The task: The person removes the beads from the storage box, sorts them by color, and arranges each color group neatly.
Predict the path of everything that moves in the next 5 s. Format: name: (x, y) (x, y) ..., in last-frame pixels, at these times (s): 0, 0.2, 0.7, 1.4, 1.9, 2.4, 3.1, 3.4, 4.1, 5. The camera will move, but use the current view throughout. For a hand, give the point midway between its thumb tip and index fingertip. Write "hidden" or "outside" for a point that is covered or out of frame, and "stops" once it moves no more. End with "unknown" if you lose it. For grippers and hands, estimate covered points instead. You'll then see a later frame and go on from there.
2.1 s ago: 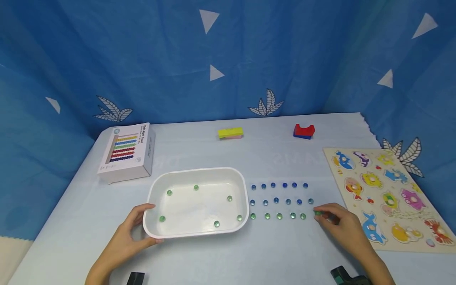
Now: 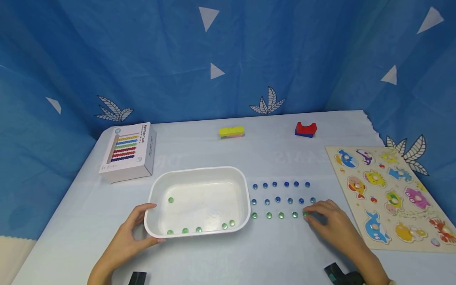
green glass bead: (224, 226) (224, 226) (224, 226) (224, 226) (224, 226) (221, 226) (217, 226) (238, 202) (257, 234) (256, 233)
right hand: (306, 218) (307, 218) (307, 219) (318, 204) (231, 208) (211, 230) (215, 228) (237, 206) (255, 239) (258, 228)

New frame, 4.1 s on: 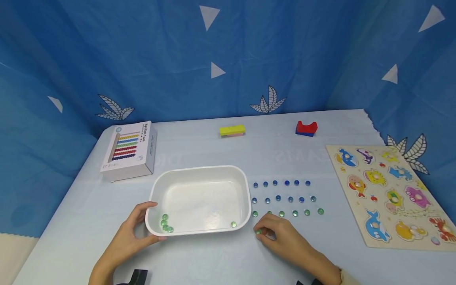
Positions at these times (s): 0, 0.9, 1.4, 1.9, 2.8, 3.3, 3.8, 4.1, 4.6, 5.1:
green glass bead: (233, 224) (233, 224) (233, 224) (249, 224) (273, 225) (275, 230) stops
right hand: (255, 237) (258, 226) (222, 214) (211, 232) (272, 229) (272, 234) (270, 236) (270, 236) (234, 197) (166, 211)

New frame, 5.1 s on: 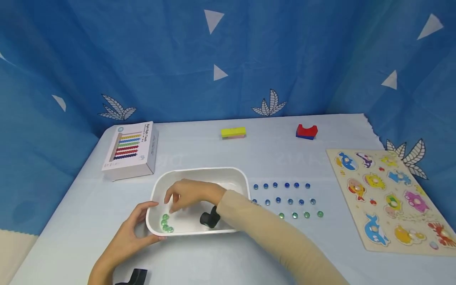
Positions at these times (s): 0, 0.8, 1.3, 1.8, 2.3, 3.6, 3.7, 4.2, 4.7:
green glass bead: (165, 217) (165, 221) (226, 196) (305, 225) (286, 230) stops
right hand: (166, 211) (167, 224) (225, 201) (303, 228) (285, 234) (282, 235) (284, 232) (284, 215) (282, 218)

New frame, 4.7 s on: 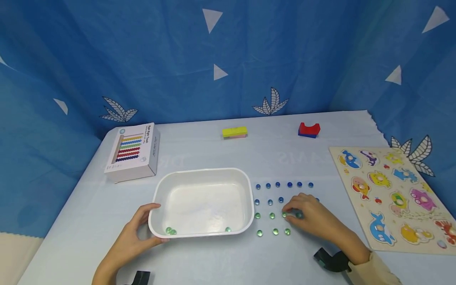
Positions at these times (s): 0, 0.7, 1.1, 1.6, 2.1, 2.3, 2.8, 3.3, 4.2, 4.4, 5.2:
green glass bead: (173, 232) (173, 232) (173, 232) (169, 232) (164, 232) (165, 229) (268, 209) (306, 232) stops
right hand: (285, 218) (284, 213) (234, 204) (165, 228) (161, 237) (162, 231) (264, 212) (304, 236) stops

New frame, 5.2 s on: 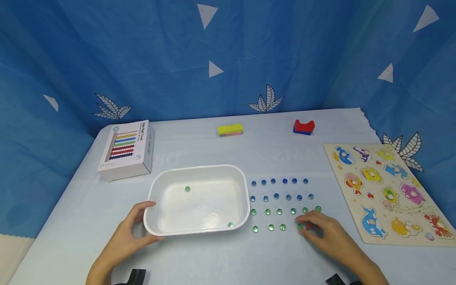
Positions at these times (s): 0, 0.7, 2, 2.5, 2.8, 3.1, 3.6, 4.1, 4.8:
green glass bead: (187, 188) (187, 188) (187, 188) (187, 188) (187, 188) (187, 188) (187, 188) (187, 188) (227, 194)
right hand: (298, 230) (296, 230) (296, 230) (296, 230) (295, 230) (295, 231) (298, 217) (206, 202) (155, 233)

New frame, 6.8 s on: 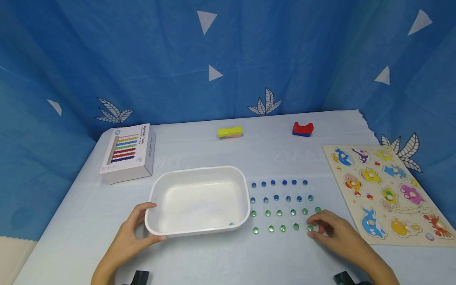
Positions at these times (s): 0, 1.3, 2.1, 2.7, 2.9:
right hand: (308, 231) (308, 212) (309, 229) stops

